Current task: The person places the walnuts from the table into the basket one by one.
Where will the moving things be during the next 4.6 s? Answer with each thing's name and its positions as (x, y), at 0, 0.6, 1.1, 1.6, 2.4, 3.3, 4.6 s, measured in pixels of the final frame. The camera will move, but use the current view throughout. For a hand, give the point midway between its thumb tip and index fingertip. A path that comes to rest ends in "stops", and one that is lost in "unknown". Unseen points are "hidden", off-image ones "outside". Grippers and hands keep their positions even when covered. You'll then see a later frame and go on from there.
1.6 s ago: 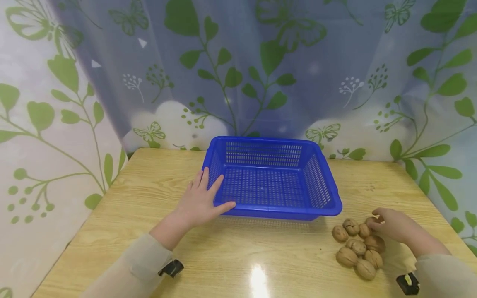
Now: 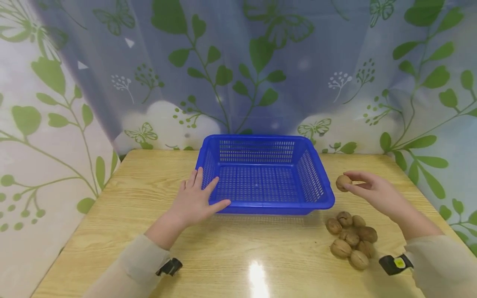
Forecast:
round brown walnut: (344, 183) (302, 165) (278, 153) (264, 141) (238, 154) (234, 203) (234, 203)
right hand: (338, 177) (300, 161) (277, 150) (262, 140) (236, 153) (269, 140) (354, 199)

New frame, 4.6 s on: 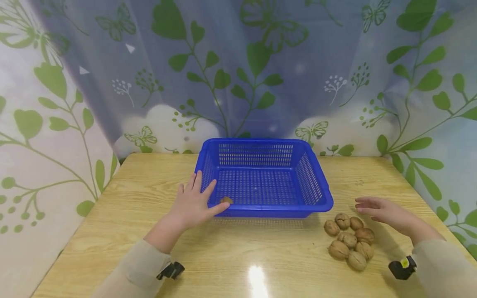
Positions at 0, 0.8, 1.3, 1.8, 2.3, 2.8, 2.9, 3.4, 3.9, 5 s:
small pale walnut: (356, 223) (355, 221) (358, 213) (362, 196) (353, 186) (329, 173) (323, 171) (299, 156) (276, 143) (242, 153)
right hand: (351, 201) (346, 215) (349, 208) (354, 190) (346, 180) (323, 169) (318, 166) (293, 154) (272, 140) (240, 151)

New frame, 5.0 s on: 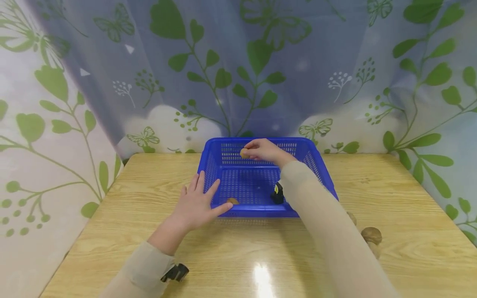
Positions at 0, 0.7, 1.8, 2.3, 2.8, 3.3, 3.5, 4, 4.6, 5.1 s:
small pale walnut: (244, 153) (223, 166) stops
cracked walnut: (351, 219) (351, 219) (351, 219) (351, 219) (351, 219) (348, 220) (347, 219) (348, 220) (347, 214) (354, 193)
right hand: (243, 151) (239, 150) (305, 154) (326, 167) (340, 197) (341, 213) (340, 214) (341, 215) (341, 209) (348, 188)

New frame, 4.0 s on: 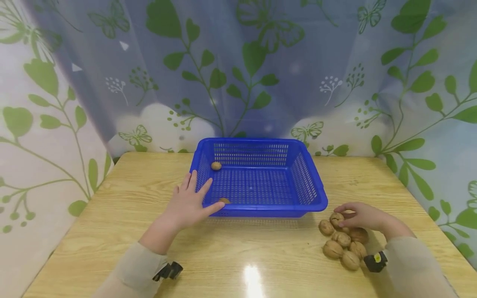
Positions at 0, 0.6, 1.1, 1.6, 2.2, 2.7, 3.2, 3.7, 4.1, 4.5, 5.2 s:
cracked walnut: (337, 219) (336, 214) (343, 193) (336, 179) (312, 164) (288, 154) (268, 147) (247, 155) (246, 157) (239, 161) (224, 168)
right hand: (331, 215) (330, 209) (338, 189) (331, 175) (307, 162) (284, 153) (265, 147) (245, 155) (246, 155) (245, 153) (290, 153)

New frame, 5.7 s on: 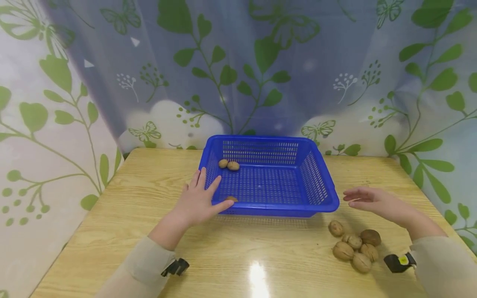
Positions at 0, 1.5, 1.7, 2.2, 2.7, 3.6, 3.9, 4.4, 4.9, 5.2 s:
large dark walnut: (370, 238) (369, 236) (370, 229) (361, 199) (350, 192) (306, 161) (295, 154) (277, 144) (261, 148) (262, 152)
right hand: (342, 194) (362, 226) (362, 221) (357, 191) (345, 185) (301, 158) (292, 152) (277, 144) (261, 147) (261, 151)

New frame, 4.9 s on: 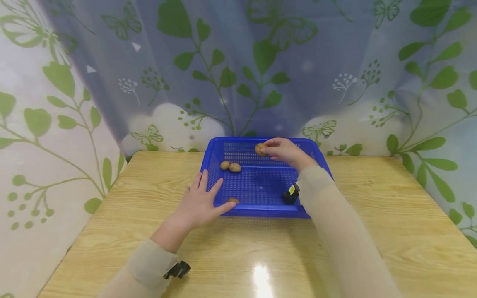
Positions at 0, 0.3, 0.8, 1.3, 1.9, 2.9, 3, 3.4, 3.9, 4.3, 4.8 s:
large dark walnut: (262, 149) (262, 153) (263, 156) (247, 181) stops
oval tan walnut: (338, 229) (338, 229) (338, 229) (338, 229) (338, 229) (338, 229) (337, 228) (337, 229) (352, 204) (354, 194) (337, 174)
right hand: (262, 148) (263, 152) (264, 154) (266, 144) (300, 157) (333, 215) (331, 220) (329, 224) (344, 199) (347, 189) (330, 171)

